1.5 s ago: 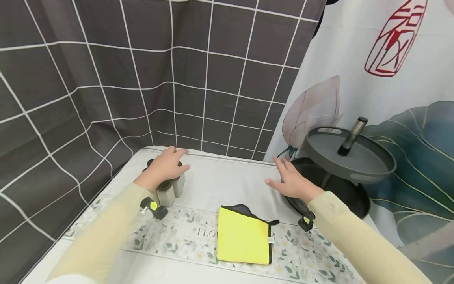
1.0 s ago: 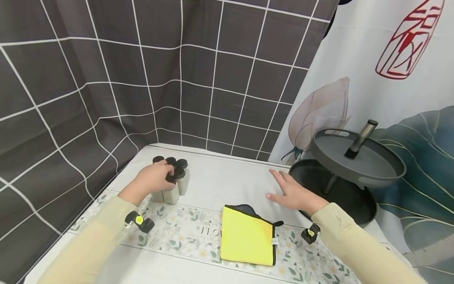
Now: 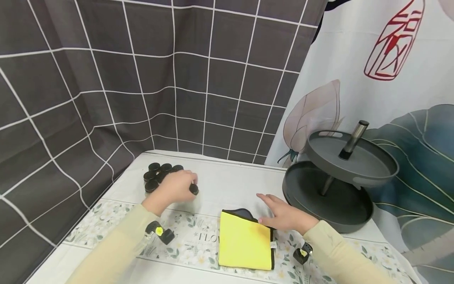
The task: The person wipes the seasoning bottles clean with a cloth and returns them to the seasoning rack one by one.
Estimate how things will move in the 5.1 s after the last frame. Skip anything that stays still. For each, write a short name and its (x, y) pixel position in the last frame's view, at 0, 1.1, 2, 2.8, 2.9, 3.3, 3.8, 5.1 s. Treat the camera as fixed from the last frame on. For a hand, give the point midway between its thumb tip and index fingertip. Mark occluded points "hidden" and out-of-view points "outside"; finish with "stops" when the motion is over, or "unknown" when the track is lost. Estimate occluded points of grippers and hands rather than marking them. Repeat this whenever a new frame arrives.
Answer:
yellow cloth with black trim: (245, 241) (238, 229) (250, 202) (245, 201) (244, 201) (245, 204) (242, 207) (249, 212)
black-capped glass seasoning bottle: (192, 193) (208, 202) (238, 205) (236, 210) (236, 210) (234, 211) (229, 210) (237, 204)
left hand: (195, 192) (213, 203) (244, 210) stops
right hand: (261, 208) (242, 240) (251, 189) (242, 197) (241, 196) (240, 199) (237, 199) (251, 195)

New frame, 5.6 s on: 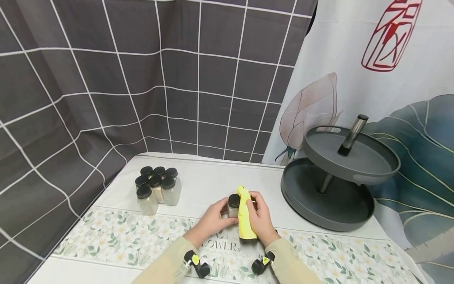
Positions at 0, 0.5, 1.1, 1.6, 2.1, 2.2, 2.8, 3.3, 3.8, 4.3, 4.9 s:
yellow cloth with black trim: (245, 215) (246, 219) (246, 219) (246, 225) (245, 222) (245, 222) (258, 213) (255, 216) (247, 223) stops
right hand: (249, 199) (246, 203) (249, 204) (249, 212) (249, 213) (249, 212) (264, 200) (259, 205) (251, 210) stops

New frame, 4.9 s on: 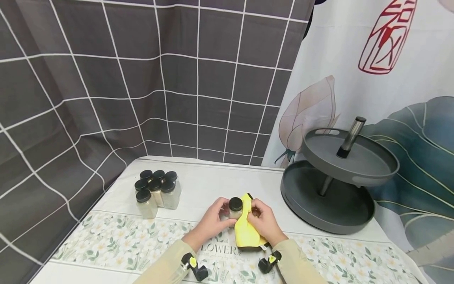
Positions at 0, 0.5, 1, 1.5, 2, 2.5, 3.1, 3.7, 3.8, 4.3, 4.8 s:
right hand: (251, 214) (260, 208) (259, 209) (253, 214) unknown

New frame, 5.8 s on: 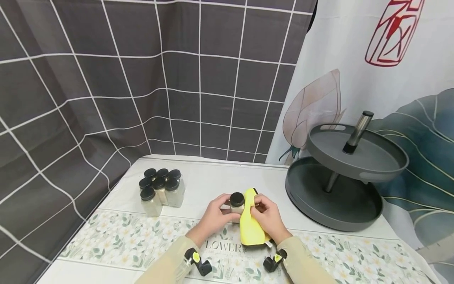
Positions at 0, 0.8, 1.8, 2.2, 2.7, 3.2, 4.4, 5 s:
yellow cloth with black trim: (251, 221) (251, 207) (251, 210) (251, 207) (259, 217) (249, 210) (241, 209) (239, 212)
black-capped glass seasoning bottle: (237, 205) (230, 172) (232, 173) (232, 176) (234, 179) (227, 172) (231, 172) (241, 176)
left hand: (242, 206) (232, 169) (237, 173) (237, 176) (237, 178) (233, 172) (236, 174) (243, 178)
right hand: (254, 207) (267, 182) (263, 185) (267, 180) (267, 181) (257, 179) (227, 206) (248, 171)

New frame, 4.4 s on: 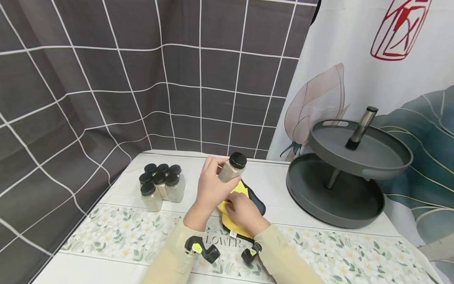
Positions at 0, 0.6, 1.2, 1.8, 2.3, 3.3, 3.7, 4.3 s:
black-capped glass seasoning bottle: (232, 168) (242, 173) (299, 175) (311, 186) (310, 189) (350, 207) stops
black-capped glass seasoning bottle: (150, 197) (150, 197) (150, 197) (150, 197) (150, 197) (151, 196) (161, 200) (189, 212)
left hand: (237, 170) (244, 175) (216, 182) (138, 192) (146, 195) (152, 198) (164, 205) (192, 215)
right hand: (228, 202) (249, 168) (305, 169) (316, 181) (316, 185) (350, 195) (287, 193) (228, 193)

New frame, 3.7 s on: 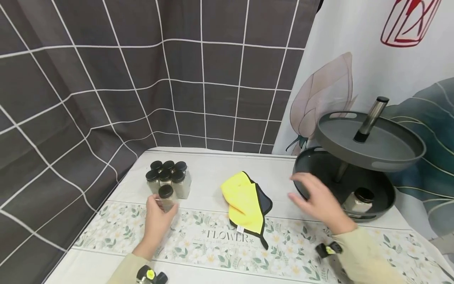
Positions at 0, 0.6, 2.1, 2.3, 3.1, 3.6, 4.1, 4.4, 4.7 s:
yellow cloth with black trim: (245, 204) (242, 206) (259, 203) (254, 206) (252, 212) (255, 214) (249, 211) stops
black-capped glass seasoning bottle: (167, 198) (195, 209) (238, 204) (237, 208) (235, 206) (238, 204) (235, 205) (237, 201) (235, 197)
left hand: (171, 202) (199, 211) (240, 201) (244, 203) (244, 203) (243, 203) (243, 203) (242, 202) (240, 199)
right hand: (293, 188) (233, 189) (260, 185) (249, 190) (247, 195) (250, 192) (244, 187) (249, 186) (249, 194)

